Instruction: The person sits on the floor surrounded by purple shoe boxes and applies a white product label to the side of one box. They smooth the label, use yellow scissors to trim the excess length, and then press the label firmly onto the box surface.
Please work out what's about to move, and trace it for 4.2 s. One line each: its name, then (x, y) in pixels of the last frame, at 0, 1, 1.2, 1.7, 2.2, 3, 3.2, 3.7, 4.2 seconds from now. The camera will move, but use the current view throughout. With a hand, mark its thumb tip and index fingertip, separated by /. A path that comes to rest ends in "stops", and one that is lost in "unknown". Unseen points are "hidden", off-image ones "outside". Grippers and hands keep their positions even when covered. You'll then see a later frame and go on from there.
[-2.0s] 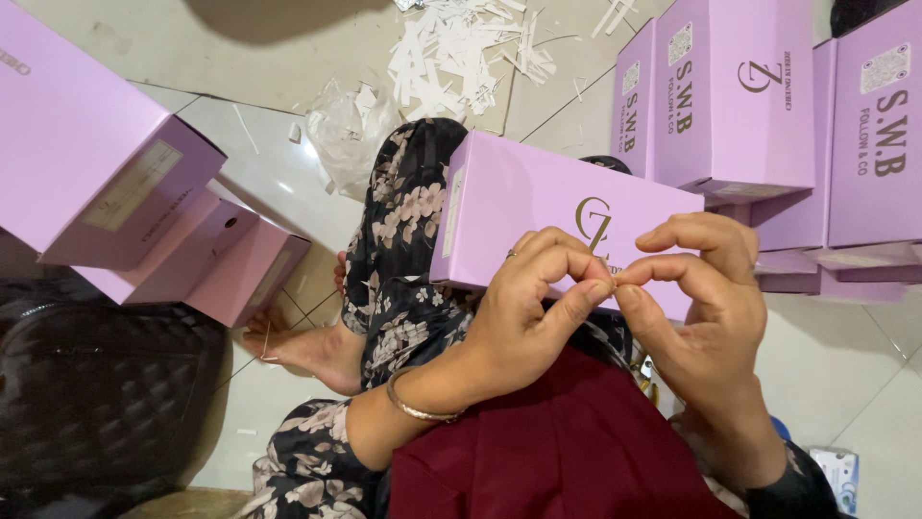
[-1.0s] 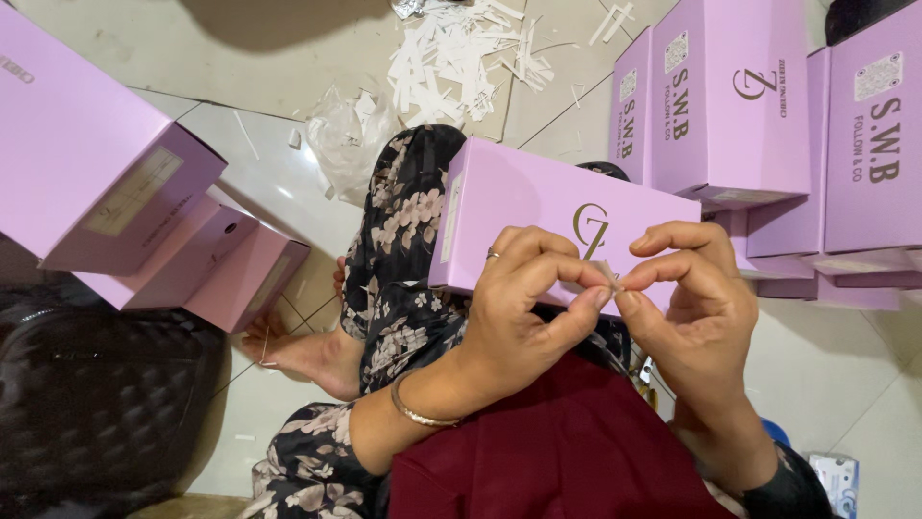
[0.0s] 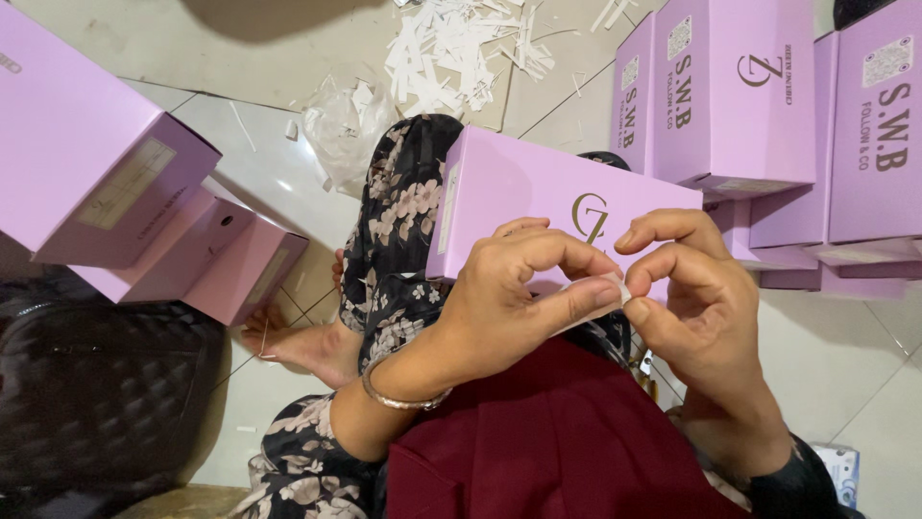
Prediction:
white product label: (605, 304) (617, 267) (614, 264) (620, 290) (615, 262) (609, 287) (612, 285) (616, 259) (628, 262)
left hand: (613, 296)/(602, 277) (603, 304)/(595, 290) (601, 300)/(592, 292) (604, 310)/(602, 293) (611, 312)/(604, 291) (596, 310)/(591, 296) (594, 308)/(593, 291) (597, 288)/(605, 272) (608, 290)/(616, 280)
right hand: (625, 305)/(634, 301) (621, 294)/(644, 290) (620, 293)/(640, 289) (609, 313)/(632, 306) (628, 295)/(646, 294) (611, 306)/(626, 304) (612, 308)/(626, 302) (631, 285)/(640, 281) (629, 282)/(634, 279)

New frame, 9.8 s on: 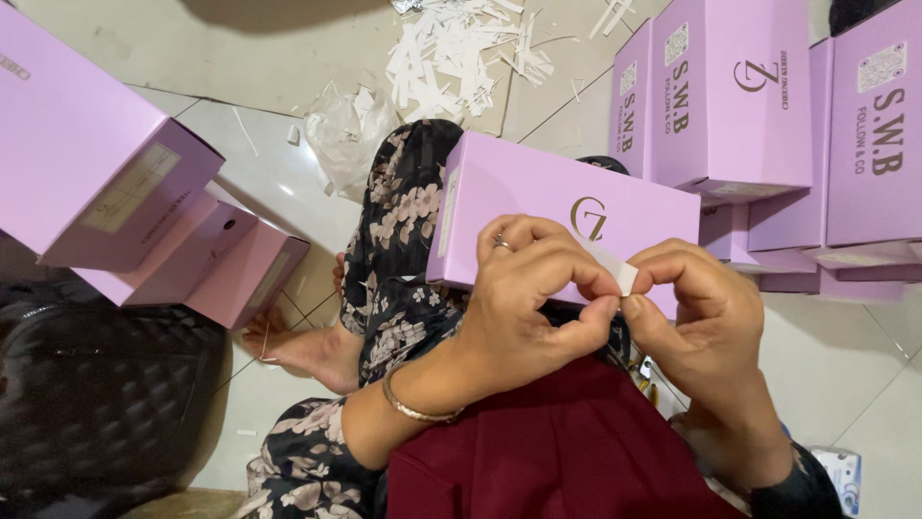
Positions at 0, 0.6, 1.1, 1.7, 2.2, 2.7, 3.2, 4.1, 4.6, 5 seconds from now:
left hand: (607, 304)/(601, 296) (599, 298)/(597, 287) (603, 302)/(592, 289) (600, 297)/(597, 286) (600, 289)/(596, 281) (600, 290)/(597, 282) (599, 294)/(604, 282) (598, 302)/(592, 289) (596, 290)/(595, 281) (597, 291)/(587, 283)

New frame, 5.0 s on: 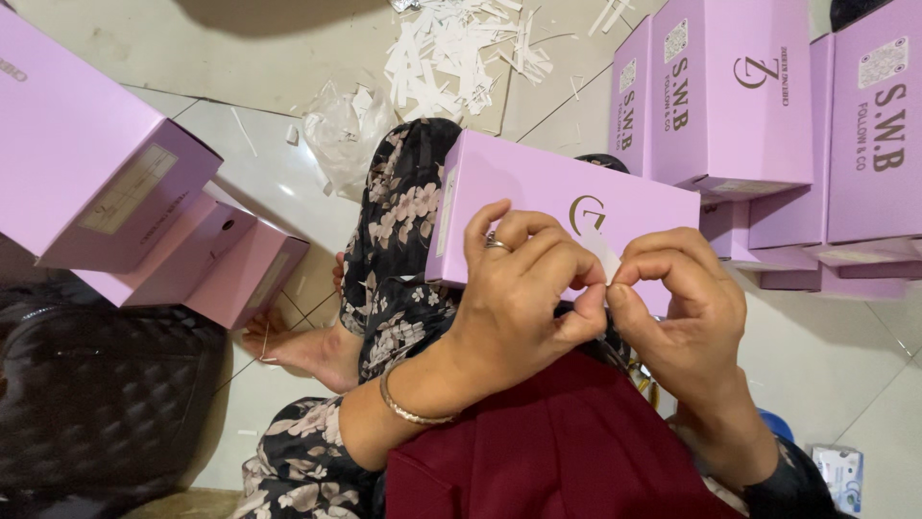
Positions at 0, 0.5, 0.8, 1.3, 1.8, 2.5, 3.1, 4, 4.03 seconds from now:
white product label: (602, 257) (616, 288) (620, 265) (609, 254) (612, 267) (616, 275) (618, 276) (613, 258) (612, 260)
left hand: (595, 290)/(585, 283) (601, 307)/(598, 297) (605, 299)/(598, 285) (591, 292)/(585, 287) (598, 307)/(589, 299) (599, 299)/(593, 291) (601, 297)/(600, 283) (596, 299)/(593, 285) (596, 301)/(593, 287)
right hand: (612, 285)/(624, 278) (610, 304)/(621, 295) (631, 287)/(631, 284) (610, 289)/(625, 280) (609, 300)/(626, 291) (619, 296)/(631, 287) stops

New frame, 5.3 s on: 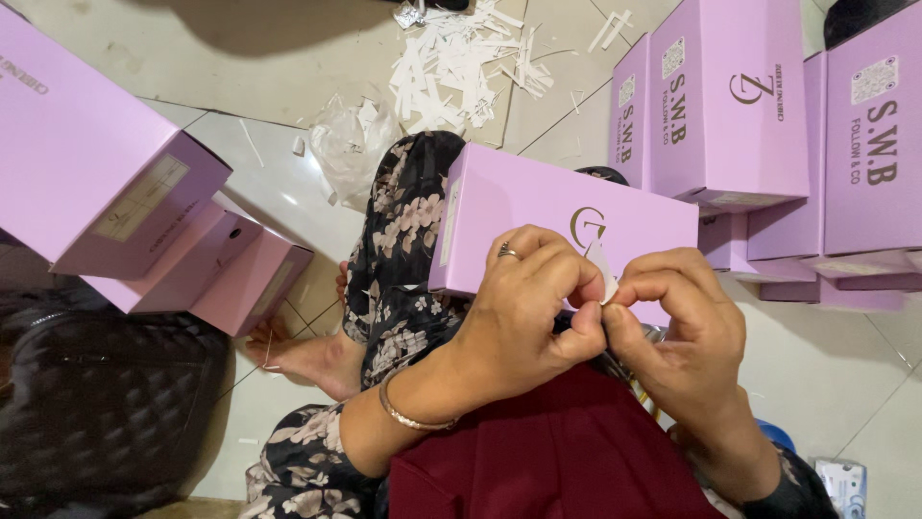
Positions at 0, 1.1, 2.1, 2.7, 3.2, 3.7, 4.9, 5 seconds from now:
white product label: (602, 271) (602, 284) (605, 267) (627, 304) (628, 287) (620, 277) (609, 282) (617, 287)
left hand: (590, 310)/(585, 296) (591, 303)/(589, 293) (589, 297)/(582, 289) (607, 318)/(602, 304) (605, 306)/(603, 293) (605, 310)/(600, 299) (595, 298)/(586, 287) (603, 305)/(596, 291)

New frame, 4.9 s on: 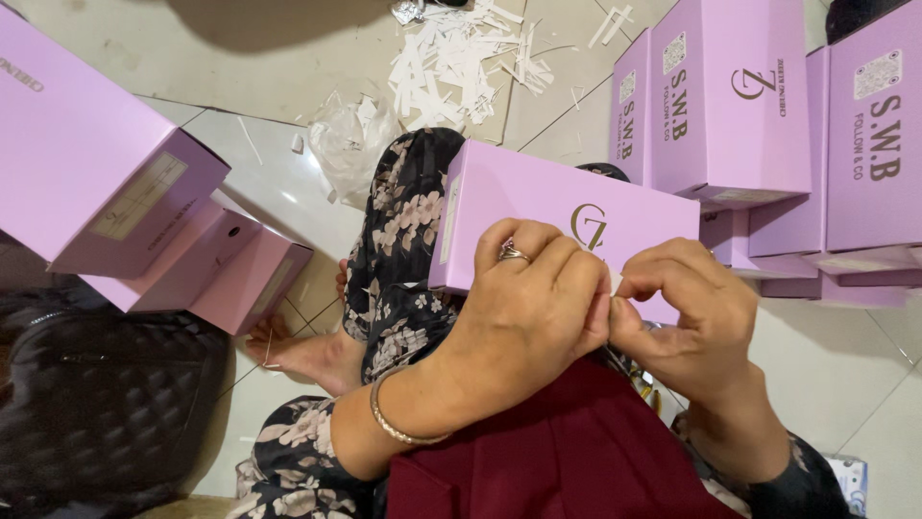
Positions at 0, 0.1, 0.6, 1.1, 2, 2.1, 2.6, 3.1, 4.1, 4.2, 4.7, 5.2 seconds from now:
white product label: (611, 278) (619, 283) (630, 275) (630, 274) (629, 311) (630, 332) (640, 344) (634, 341) (606, 273) (615, 263) (613, 259) (637, 292)
left hand: (597, 295)/(588, 284) (605, 302)/(598, 288) (606, 292)/(608, 282) (609, 296)/(602, 278) (613, 319)/(611, 302) (611, 318)/(606, 302) (597, 312)/(591, 306) (594, 310)/(591, 304) (594, 288)/(584, 280) (601, 291)/(590, 282) (612, 292)/(608, 284) (619, 293)/(616, 281)
right hand: (619, 296)/(632, 290) (621, 297)/(632, 291) (631, 292)/(632, 287) (641, 293)/(632, 288) (644, 299)/(640, 282) (638, 301)/(638, 284) (627, 314)/(629, 288) (626, 308)/(628, 279) (623, 300)/(639, 283) (617, 304)/(631, 286) (629, 301)/(640, 290) (636, 303)/(637, 295)

